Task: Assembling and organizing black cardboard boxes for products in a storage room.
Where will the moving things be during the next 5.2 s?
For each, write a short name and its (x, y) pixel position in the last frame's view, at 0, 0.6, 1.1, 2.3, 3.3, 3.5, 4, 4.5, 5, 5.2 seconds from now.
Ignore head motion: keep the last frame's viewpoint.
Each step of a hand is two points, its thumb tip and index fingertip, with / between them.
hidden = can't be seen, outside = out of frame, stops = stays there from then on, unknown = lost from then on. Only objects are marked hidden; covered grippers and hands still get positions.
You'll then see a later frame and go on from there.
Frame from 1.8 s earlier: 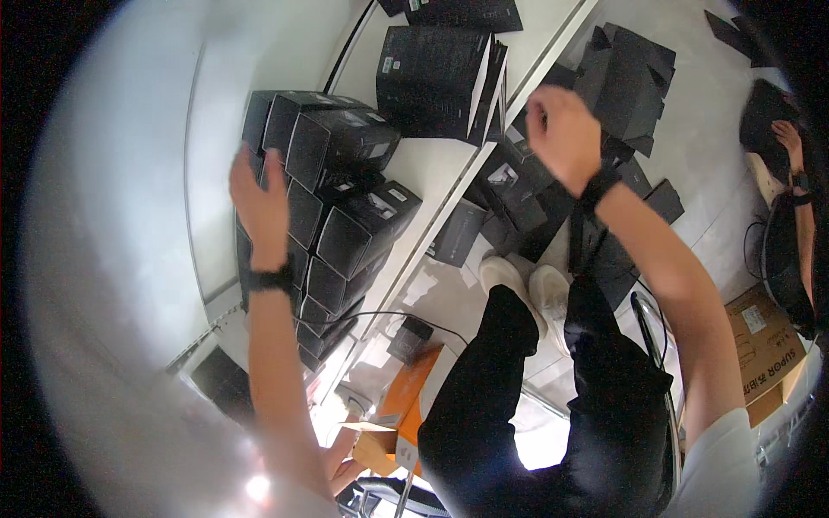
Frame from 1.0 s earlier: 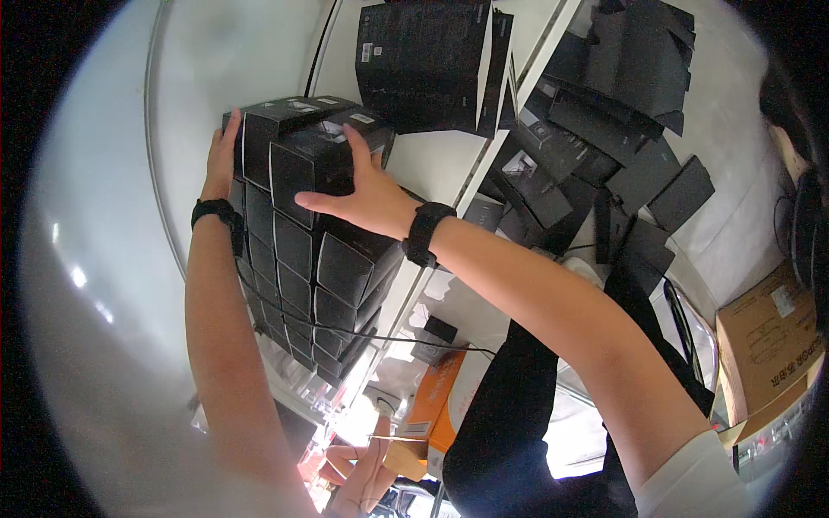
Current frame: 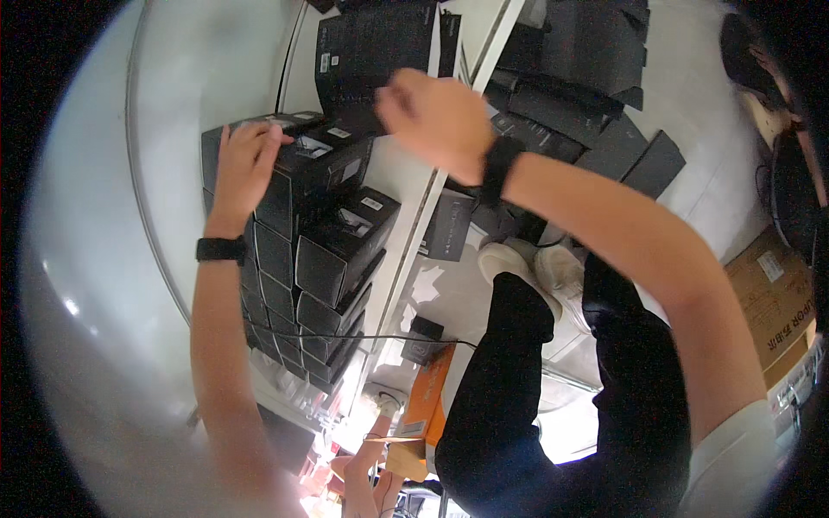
black cardboard box with printed lid: (593, 47) (593, 47) (642, 77) outside outside outside outside outside outside outside
left hand: (271, 128)/(275, 129) (229, 201)/(236, 176) (475, 427)/(477, 413) outside (483, 512)/(522, 481) (486, 484)/(520, 456) (485, 462)/(513, 448) outside/(536, 487) outside outside
right hand: (383, 102)/(400, 105) (627, 77)/(629, 93) (642, 124)/(638, 122) outside outside (629, 512)/(645, 495) outside outside outside outside

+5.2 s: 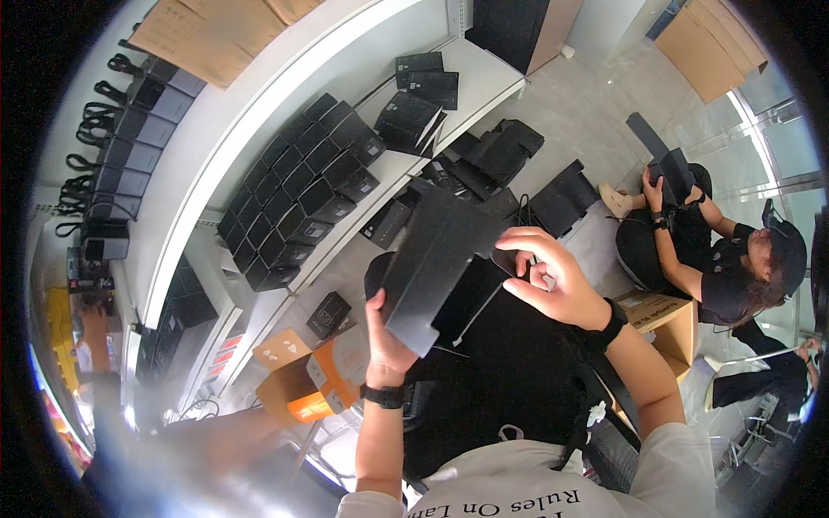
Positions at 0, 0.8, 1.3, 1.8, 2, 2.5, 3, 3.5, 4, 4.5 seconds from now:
black cardboard box with printed lid: (440, 269) (347, 327) (338, 330) (365, 340) (400, 376) (452, 449) outside stops
unfolded black cardboard insert: (561, 201) (561, 201) (558, 202) (602, 193) (614, 199) (583, 267) (470, 433) (438, 399) (434, 392) (381, 362)
left hand: (376, 291)/(409, 280) (343, 345)/(357, 338) (350, 360)/(359, 355) (333, 392)/(339, 368) (340, 420)/(341, 383) (398, 428)/(373, 376) (408, 461)/(349, 351) (356, 408)/(368, 360) (316, 381)/(369, 358) (300, 412)/(310, 383)
right hand: (513, 284)/(504, 247) (532, 219)/(537, 218) (566, 201)/(568, 203) (657, 173)/(651, 175) (689, 181)/(678, 175) (699, 253)/(675, 264) (549, 337)/(552, 401) (500, 368)/(468, 339) (473, 330)/(444, 348) (488, 274)/(431, 280)

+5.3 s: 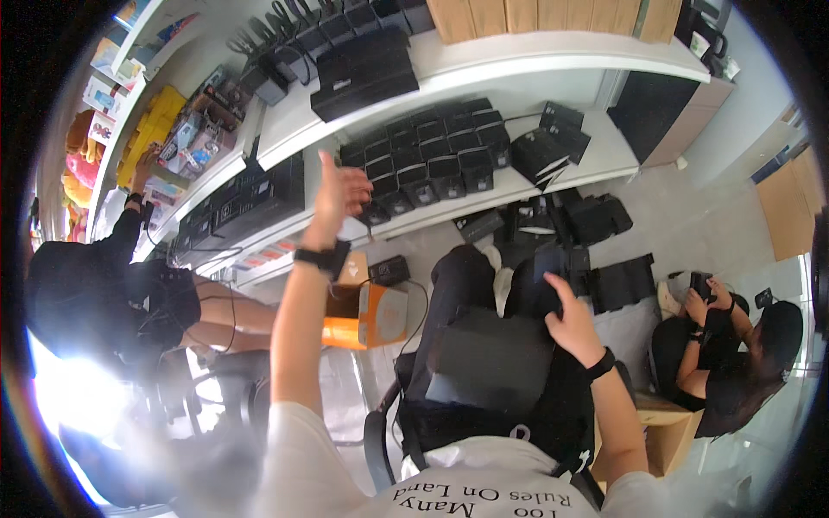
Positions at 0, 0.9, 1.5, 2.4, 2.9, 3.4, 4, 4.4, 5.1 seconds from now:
black cardboard box with printed lid: (490, 360) (545, 334) (509, 329) (516, 345) (498, 309) (483, 350) (434, 347) (449, 334) (444, 339)
left hand: (329, 158)/(366, 180) (527, 385)/(516, 318) (485, 370)/(484, 317) (480, 374)/(491, 310) (450, 329)/(473, 323) (441, 345)/(480, 352) (411, 364)/(414, 341) (413, 342)/(380, 316) (410, 331)/(393, 301)
right hand: (553, 316)/(551, 276) (593, 289)/(602, 273) (525, 354)/(550, 314) (511, 366)/(542, 316) (589, 314)/(593, 288) (547, 374)/(532, 288) (481, 342)/(469, 322) (476, 325)/(477, 319) (471, 370)/(447, 316)

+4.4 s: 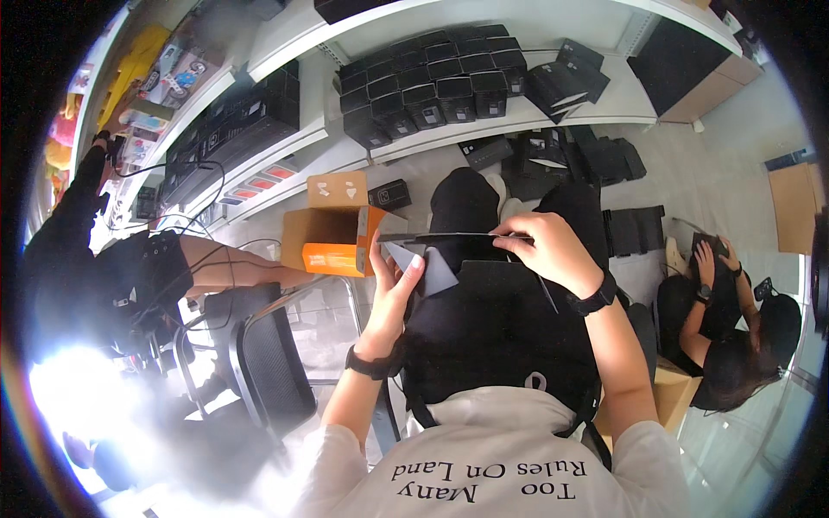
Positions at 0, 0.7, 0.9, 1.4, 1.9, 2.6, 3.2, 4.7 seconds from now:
black cardboard box with printed lid: (460, 256) (449, 265) (457, 259) (454, 239) (461, 244) (451, 241) stops
left hand: (421, 261)/(382, 234) (416, 250)/(397, 217) (429, 262)/(418, 230) (414, 237)/(410, 231) (416, 236)/(418, 230) (407, 231)/(412, 229) (426, 247)/(399, 211) (415, 248)/(399, 213)
right hand: (496, 244)/(496, 238) (489, 296)/(467, 227) (493, 225)/(502, 201) (497, 272)/(502, 239) (491, 285)/(501, 272) (485, 288)/(470, 252) (483, 230)/(510, 190) (478, 252)/(483, 229)

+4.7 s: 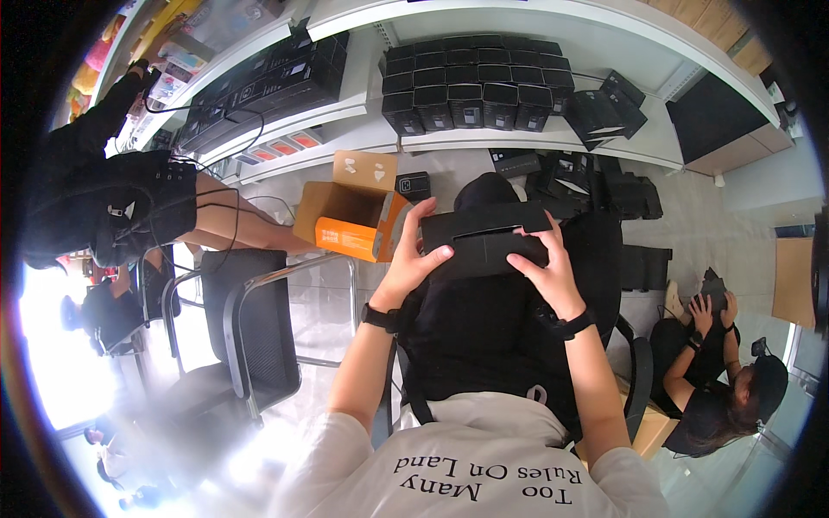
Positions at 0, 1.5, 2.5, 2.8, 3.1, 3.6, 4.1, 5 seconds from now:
black cardboard box with printed lid: (484, 240) (486, 216) (517, 234) (504, 218) (492, 206) (491, 199) (498, 181) (493, 194)
left hand: (450, 244)/(437, 205) (426, 239)/(431, 224) (455, 238)/(458, 230) (471, 205)/(443, 214) (460, 199)/(430, 196) (481, 204)/(468, 182) (497, 179)/(477, 155) (479, 198)/(491, 161)
right hand: (508, 260)/(517, 238) (505, 235)/(533, 199) (553, 262)/(575, 200) (530, 234)/(565, 190) (550, 225)/(553, 179) (501, 215)/(518, 183) (505, 216)/(521, 198) (513, 232)/(521, 200)

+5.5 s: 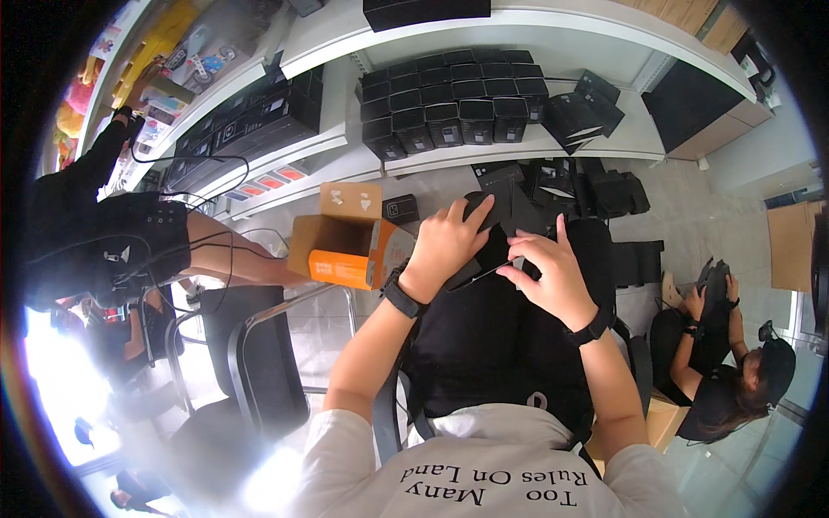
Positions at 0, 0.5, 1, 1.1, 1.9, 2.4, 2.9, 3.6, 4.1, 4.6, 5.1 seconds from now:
black cardboard box with printed lid: (486, 246) (493, 249) (487, 247) (472, 242) (461, 240) (467, 261) (461, 267) (477, 256) stops
left hand: (480, 233)/(489, 198) (483, 245)/(487, 219) (491, 267)/(480, 206) (481, 263)/(452, 206) (444, 255)/(429, 226) (445, 262)/(453, 227) (445, 262)/(455, 239) (472, 283)/(490, 251) (476, 261)/(491, 238) (479, 251)/(482, 233) (487, 254)/(493, 235)
right hand: (504, 273)/(520, 262) (503, 281)/(512, 249) (493, 247)/(485, 207) (487, 255)/(471, 219) (488, 284)/(476, 240) (491, 294)/(474, 251) (485, 301)/(474, 271) (492, 297)/(489, 266) (492, 300)/(494, 276) (490, 299)/(496, 285) (512, 263)/(523, 267)

